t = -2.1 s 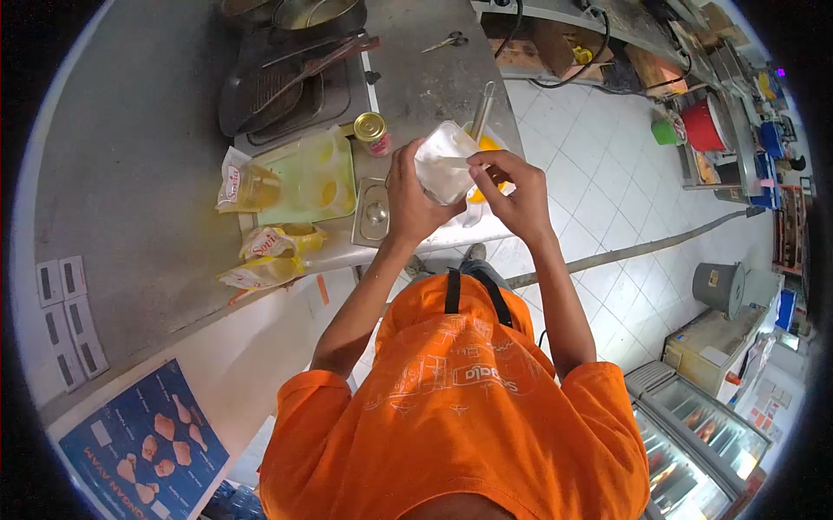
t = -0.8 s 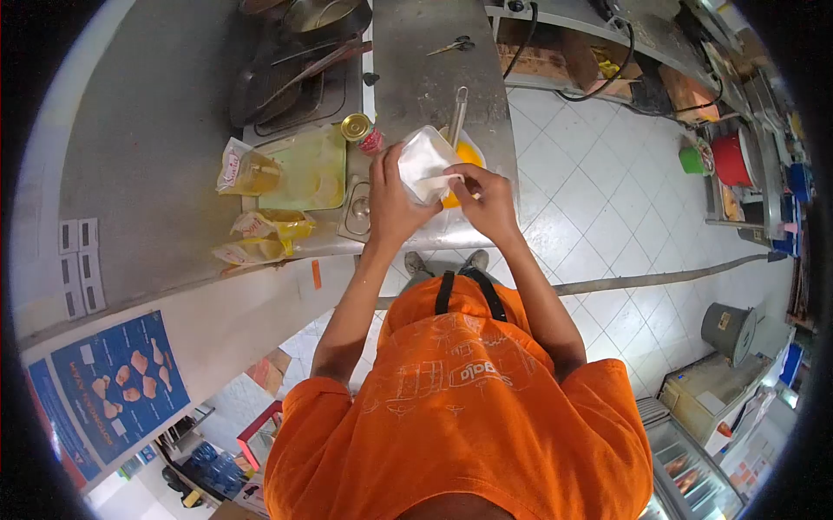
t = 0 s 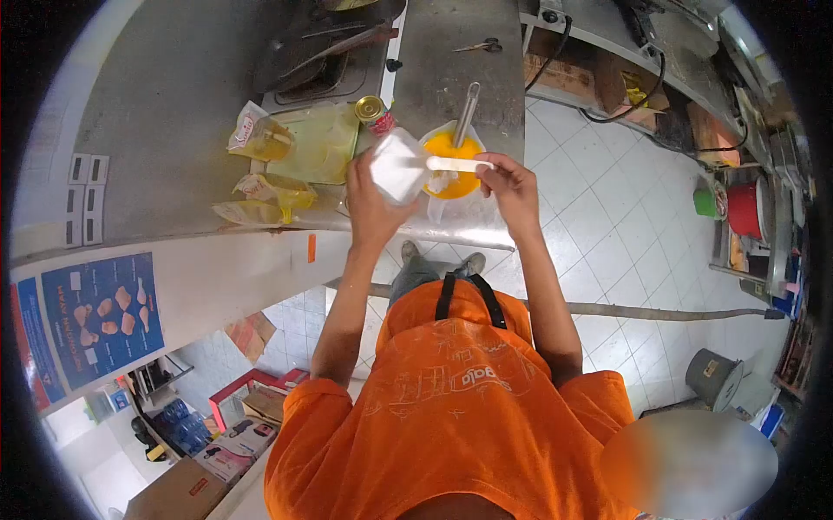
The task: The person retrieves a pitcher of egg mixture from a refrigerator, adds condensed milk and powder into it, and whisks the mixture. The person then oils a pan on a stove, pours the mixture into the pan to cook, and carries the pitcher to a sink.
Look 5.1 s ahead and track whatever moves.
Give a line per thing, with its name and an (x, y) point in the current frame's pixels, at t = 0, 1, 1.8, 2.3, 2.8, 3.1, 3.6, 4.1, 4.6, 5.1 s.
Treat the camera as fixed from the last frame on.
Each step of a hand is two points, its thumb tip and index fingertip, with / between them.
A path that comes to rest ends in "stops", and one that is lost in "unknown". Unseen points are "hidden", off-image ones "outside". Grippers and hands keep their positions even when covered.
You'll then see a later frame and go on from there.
square plastic powder container: (398, 166) (366, 222) (386, 195) (392, 203) (399, 203) (394, 200) (397, 201) (318, 167) (293, 157) (304, 151)
clear lid with black clips: hidden (392, 157) (381, 189) (392, 201) (399, 201) (394, 198) (396, 198) (316, 163) (290, 156) (302, 149)
left hand: (409, 198)/(374, 150) (367, 244)/(343, 206) (383, 227)/(362, 189) (372, 212)/(370, 207) (377, 205)/(373, 199) (369, 199)/(362, 195) (365, 201)/(364, 201) (360, 209)/(344, 188) (380, 213)/(367, 191) (377, 209)/(360, 184)
right hand: (482, 170)/(477, 162) (386, 188)/(383, 171) (389, 184)/(395, 177) (405, 194)/(416, 190) (416, 197)/(425, 194) (409, 197)/(423, 189) (383, 203)/(416, 189) (300, 191)/(313, 133) (284, 169)/(287, 133) (310, 100)/(315, 77)

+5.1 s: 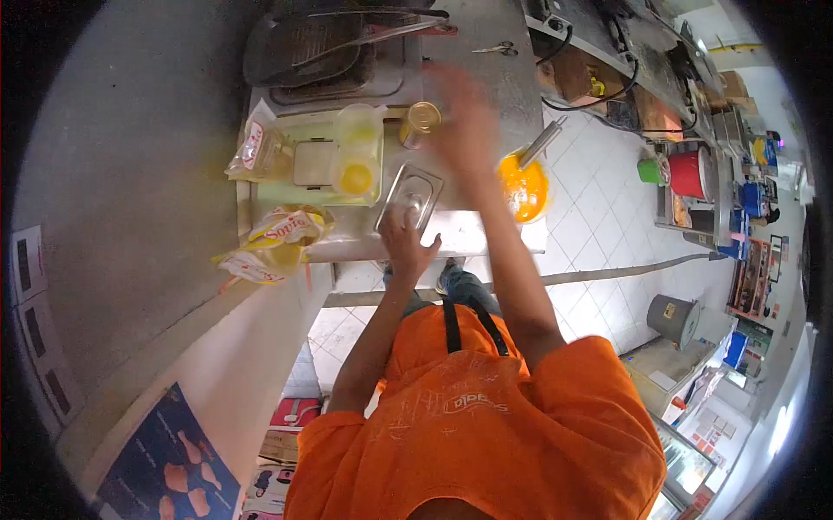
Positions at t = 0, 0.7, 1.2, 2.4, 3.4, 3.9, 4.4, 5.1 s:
plastic pitcher of egg mixture: (523, 188) (516, 185) (515, 184) (510, 169) (510, 163) stops
metal whisk: (539, 144) (537, 163) (522, 149) (527, 134) (528, 133) (539, 128) (537, 128) (529, 136)
left hand: (442, 236)/(419, 209) (528, 223)/(517, 224) (534, 222)/(522, 225) (522, 208)/(509, 210) (521, 203)/(505, 207) stops
right hand: (416, 111)/(428, 81) (544, 122)/(546, 138) (519, 111)/(517, 117) (535, 93)/(527, 97) (543, 97)/(537, 99) (552, 86)/(543, 84) (561, 85)/(551, 84) (568, 91)/(558, 92)

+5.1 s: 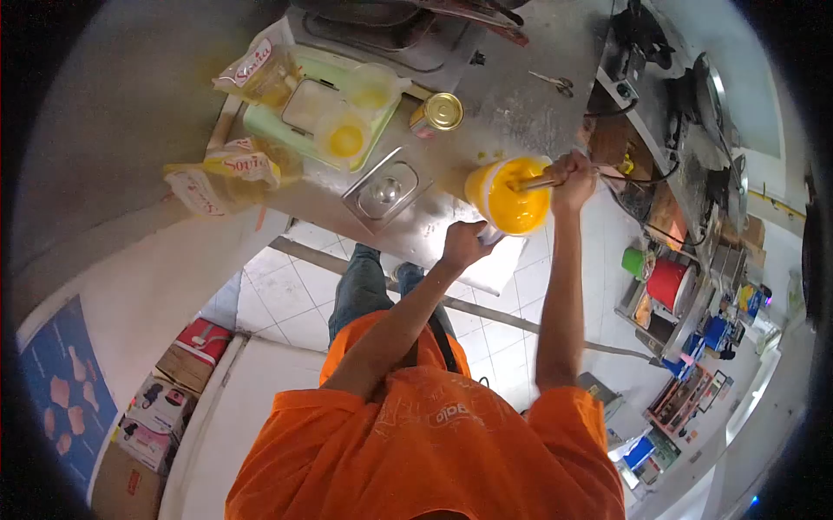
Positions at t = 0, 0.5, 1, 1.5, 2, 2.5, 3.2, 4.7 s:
metal whisk: (541, 181) (558, 185) (579, 180) (573, 177) (547, 175) (558, 167) (560, 168) hidden
left hand: (502, 238)/(485, 233) (503, 240)/(485, 236) (507, 229)/(488, 224) (506, 232)/(487, 227) (508, 227)/(488, 224) (511, 227)/(495, 221) (511, 237)/(491, 216) (158, 383)/(159, 378)
right hand: (605, 160)/(595, 156) (599, 154)/(591, 164) (608, 153)/(598, 156) (611, 154)/(604, 152) (603, 152)/(597, 156) (586, 139)/(587, 135) (593, 133)/(587, 121) (71, 342)/(73, 343)

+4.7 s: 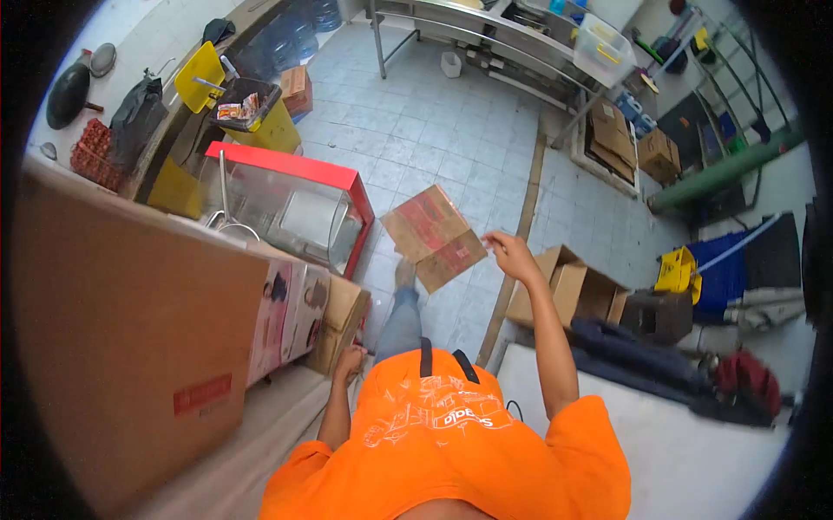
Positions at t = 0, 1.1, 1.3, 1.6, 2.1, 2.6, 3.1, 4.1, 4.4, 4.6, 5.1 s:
tan frying pan: hidden outside outside outside outside (273, 6) (231, 40) (221, 60) (218, 61) (211, 57) (203, 64)
slotted spatula: hidden outside outside outside outside (293, 10) (239, 53) (219, 68) (219, 75) (218, 68) (227, 59)
left hand: (362, 352)/(367, 351) outside outside outside outside (305, 24)/(306, 29) (262, 49)/(264, 54) (257, 56)/(260, 60) (253, 60)/(254, 65) (245, 59)/(246, 63) (233, 73)/(229, 81)
right hand: (496, 243)/(488, 238) outside outside outside outside outside/(297, 2) (253, 42)/(247, 49) (228, 68)/(226, 69) (230, 71)/(228, 75) (230, 62)/(225, 68) (232, 55)/(226, 61)

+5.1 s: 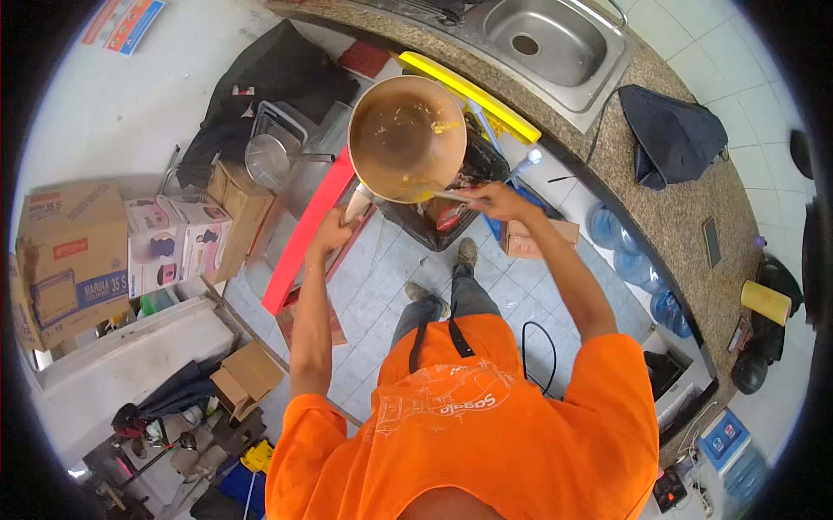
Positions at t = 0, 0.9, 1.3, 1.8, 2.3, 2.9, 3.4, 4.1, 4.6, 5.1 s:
tan frying pan: (407, 139) (398, 138) (401, 137) (386, 140) (392, 137) (400, 140) (404, 160) (403, 163) (382, 163) (278, 244)
slotted spatula: (441, 194) (433, 177) (420, 178) (456, 154) (412, 135) (431, 166) (421, 148) (426, 157) (435, 200) (457, 190)
left hand: (360, 222)/(357, 206) (361, 218)/(357, 207) (363, 224)/(355, 219) (362, 228)/(355, 226) (377, 229)/(369, 226) (389, 231)/(381, 226) (387, 248)/(379, 250) (386, 251)/(379, 253) (367, 249)/(362, 247) (310, 307)/(309, 308)
right hand: (468, 200)/(454, 185) (471, 200)/(460, 186) (454, 191)/(445, 182) (469, 175)/(460, 163) (441, 170)/(435, 152) (447, 182)/(439, 166) (462, 183)/(448, 163) (446, 192)/(437, 169) (450, 212)/(446, 198) (476, 217)/(477, 205)

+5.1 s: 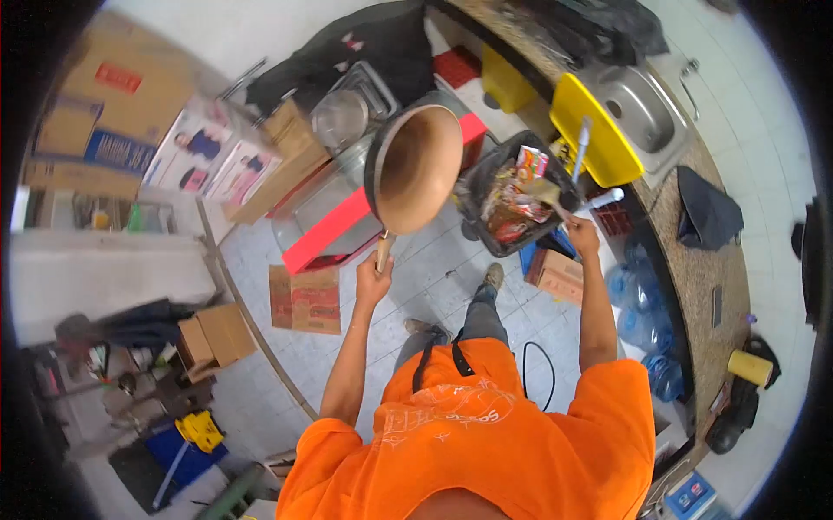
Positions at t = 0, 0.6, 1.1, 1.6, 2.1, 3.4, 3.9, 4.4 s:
tan frying pan: (415, 169) (238, 283) (174, 326) (135, 270) (120, 196) (92, 178) (79, 213) (68, 238)
slotted spatula: (553, 200) (255, 276) (159, 310) (140, 262) (130, 188) (96, 162) (81, 199) (71, 226)
left hand: (392, 258)/(388, 261) (262, 352)/(266, 357) (194, 362)/(198, 368) (144, 302)/(145, 307) (120, 221)/(123, 225) (97, 173)/(98, 175) (85, 200)/(86, 201) (75, 226)/(75, 227)
right hand: (567, 226)/(567, 217) (277, 298)/(270, 274) (168, 304)/(163, 297) (144, 264)/(144, 253) (132, 192)/(135, 184) (98, 153)/(98, 154) (84, 188)/(84, 190) (74, 217)/(74, 219)

